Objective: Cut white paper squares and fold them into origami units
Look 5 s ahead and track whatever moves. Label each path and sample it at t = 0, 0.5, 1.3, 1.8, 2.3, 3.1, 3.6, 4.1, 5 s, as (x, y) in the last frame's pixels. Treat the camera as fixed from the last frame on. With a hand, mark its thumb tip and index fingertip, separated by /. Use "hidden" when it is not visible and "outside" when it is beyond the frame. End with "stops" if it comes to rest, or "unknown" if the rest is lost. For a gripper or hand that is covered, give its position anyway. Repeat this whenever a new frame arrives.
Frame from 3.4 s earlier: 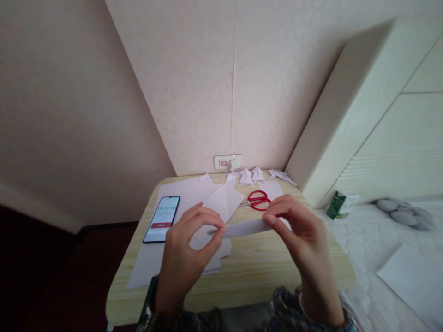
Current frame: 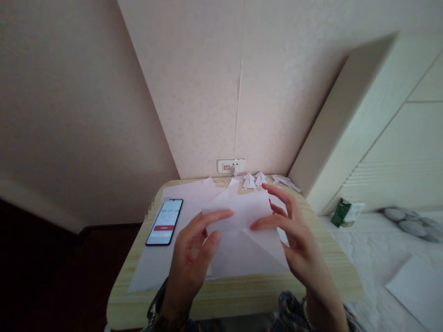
creased white paper square: (243, 230) (245, 227) (242, 236) (240, 241) (245, 246) (235, 233) (237, 242) (242, 235) (243, 235)
left hand: (219, 225)/(231, 215) (243, 287)/(233, 212) (232, 224)/(219, 198) (224, 220)/(226, 216) (235, 227)/(222, 207) (234, 227)/(213, 195) (232, 231)/(215, 201) (230, 232)/(213, 201) (214, 226)/(231, 224)
right hand: (257, 232)/(249, 231) (262, 218)/(260, 224) (256, 216)/(264, 203) (257, 216)/(258, 220) (257, 215)/(258, 220) (238, 229)/(236, 229) (257, 227)/(266, 237) (246, 226)/(242, 228) (271, 216)/(255, 210)

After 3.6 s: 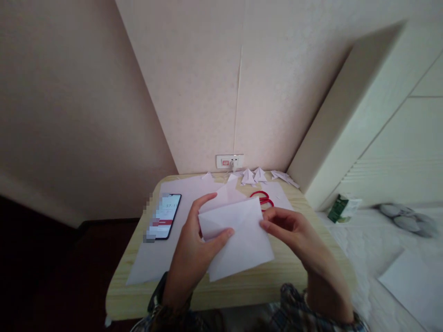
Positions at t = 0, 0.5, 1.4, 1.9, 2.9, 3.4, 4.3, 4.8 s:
creased white paper square: (236, 235) (241, 229) (242, 228) (245, 225) (242, 226) (246, 242) (245, 235) (243, 235)
left hand: (231, 225)/(214, 195) (229, 226)/(212, 195) (213, 220)/(229, 218) (221, 222)/(230, 221) (231, 223)/(232, 224) (222, 226)/(236, 228) (229, 222)/(234, 224) (231, 227)/(236, 229)
right hand: (256, 221)/(264, 231) (245, 220)/(241, 222) (270, 209)/(255, 205) (261, 218)/(259, 221) (253, 222)/(248, 221) (264, 229)/(252, 229) (275, 216)/(254, 213) (253, 221)/(257, 234)

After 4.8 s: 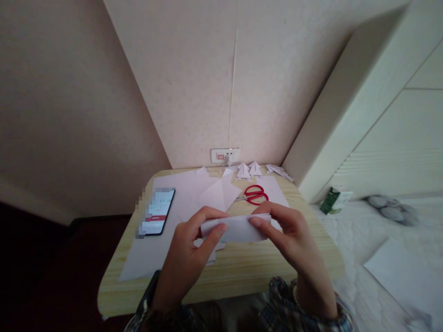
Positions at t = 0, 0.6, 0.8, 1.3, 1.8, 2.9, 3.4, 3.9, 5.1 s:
creased white paper square: (237, 229) (235, 234) (236, 237) (235, 235) (234, 237) (236, 237) (229, 226) (227, 230) (234, 216)
left hand: (224, 222)/(229, 223) (227, 224)/(231, 231) (229, 225)/(234, 232) (230, 223)/(226, 205) (220, 217)/(221, 215) (233, 223)/(220, 198) (220, 216)/(211, 210) (219, 216)/(214, 220) (217, 215)/(212, 211)
right hand: (247, 215)/(251, 228) (237, 221)/(237, 233) (235, 221)/(239, 230) (247, 218)/(251, 227) (250, 221)/(254, 231) (242, 220)/(244, 230) (242, 216)/(245, 223) (239, 219)/(245, 230) (247, 211)/(251, 218)

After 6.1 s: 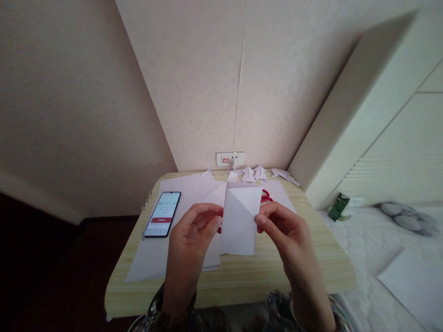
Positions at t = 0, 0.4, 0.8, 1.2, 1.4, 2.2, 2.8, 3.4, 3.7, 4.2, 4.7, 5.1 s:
creased white paper square: (240, 219) (240, 221) (240, 221) (240, 222) (239, 222) (231, 212) (230, 216) (209, 222) (215, 232) (245, 255) (241, 265) (245, 264)
left hand: (220, 215)/(221, 211) (220, 216)/(221, 214) (221, 218)/(224, 216) (224, 221)/(223, 218) (224, 221)/(221, 219) (215, 215)/(206, 216) (224, 221)/(212, 207) (215, 222)/(203, 221) (205, 216)/(183, 193) (236, 241)/(240, 248) (235, 242)/(240, 255) (236, 245)/(238, 254)
right hand: (253, 214)/(257, 225) (252, 214)/(256, 224) (251, 212)/(256, 223) (251, 213)/(256, 224) (250, 213)/(254, 223) (235, 232)/(244, 242) (239, 234)/(250, 253) (231, 232)/(241, 251) (244, 232)/(247, 251) (257, 229)/(257, 246) (251, 238)/(261, 256) (262, 226)/(262, 247)

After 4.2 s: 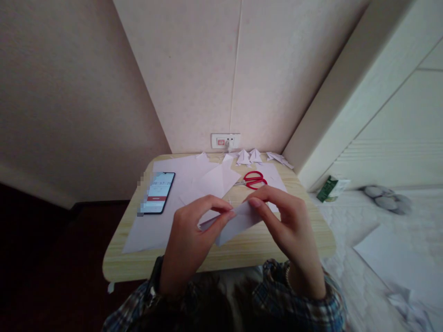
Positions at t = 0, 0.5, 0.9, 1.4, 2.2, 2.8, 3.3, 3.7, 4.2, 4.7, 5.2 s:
creased white paper square: (236, 220) (232, 227) (236, 227) (222, 214) (237, 194) (236, 193) (227, 199) (228, 208) (227, 211) (226, 217) (230, 220)
left hand: (229, 210)/(232, 215) (227, 209)/(231, 219) (228, 211)/(230, 218) (212, 197)/(211, 203) (207, 198)/(209, 190) (210, 205)/(208, 196) (202, 208)/(197, 192) (197, 210)/(198, 204) (197, 211)/(200, 209) (195, 211)/(199, 206) (200, 213)/(205, 210)
right hand: (248, 197)/(248, 212) (243, 203)/(251, 219) (253, 194)/(253, 212) (251, 197)/(250, 207) (266, 181)/(267, 190) (262, 188)/(263, 200) (254, 200)/(255, 209) (252, 206)/(252, 216) (252, 208)/(251, 212) (247, 234)/(259, 192) (249, 229)/(251, 201)

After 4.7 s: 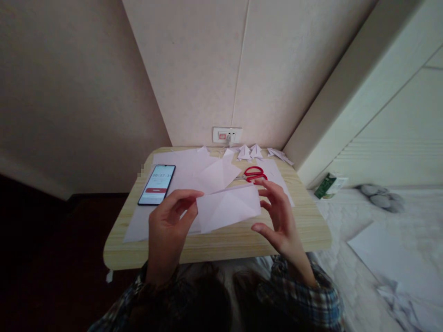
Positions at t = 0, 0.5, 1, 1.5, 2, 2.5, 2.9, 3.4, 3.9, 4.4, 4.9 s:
creased white paper square: (228, 207) (232, 211) (236, 214) (234, 213) (234, 210) (234, 208) (233, 207) (231, 207) (235, 205) (238, 203) (231, 207)
left hand: (197, 202)/(202, 197) (202, 204)/(208, 201) (210, 207)/(215, 209) (207, 205)/(208, 207) (209, 203)/(205, 204) (214, 204)/(205, 198) (213, 204)/(205, 197) (210, 202)/(204, 196) (210, 202)/(206, 193) (207, 200)/(207, 198) (209, 200)/(202, 191)
right hand: (249, 225)/(263, 184) (251, 220)/(254, 192) (275, 207)/(256, 198) (258, 203)/(256, 217) (253, 202)/(257, 217) (254, 201)/(257, 208) (253, 201)/(254, 204) (251, 201)/(250, 203) (255, 202)/(253, 203) (256, 201)/(254, 203) (245, 204)/(248, 211)

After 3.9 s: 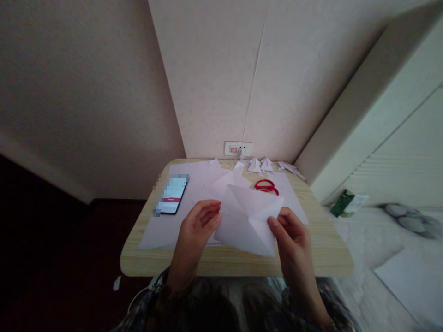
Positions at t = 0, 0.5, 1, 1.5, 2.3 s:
creased white paper square: (248, 219) (250, 217) (243, 221) (239, 220) (235, 227)
left hand: (224, 214)/(220, 206) (221, 212)/(220, 211) (223, 213)/(216, 203) (223, 216)/(216, 203) (224, 220)/(210, 197)
right hand: (268, 218)/(266, 219) (268, 217)/(267, 218) (258, 219)/(261, 226) (257, 215)/(258, 204) (252, 226)/(254, 214)

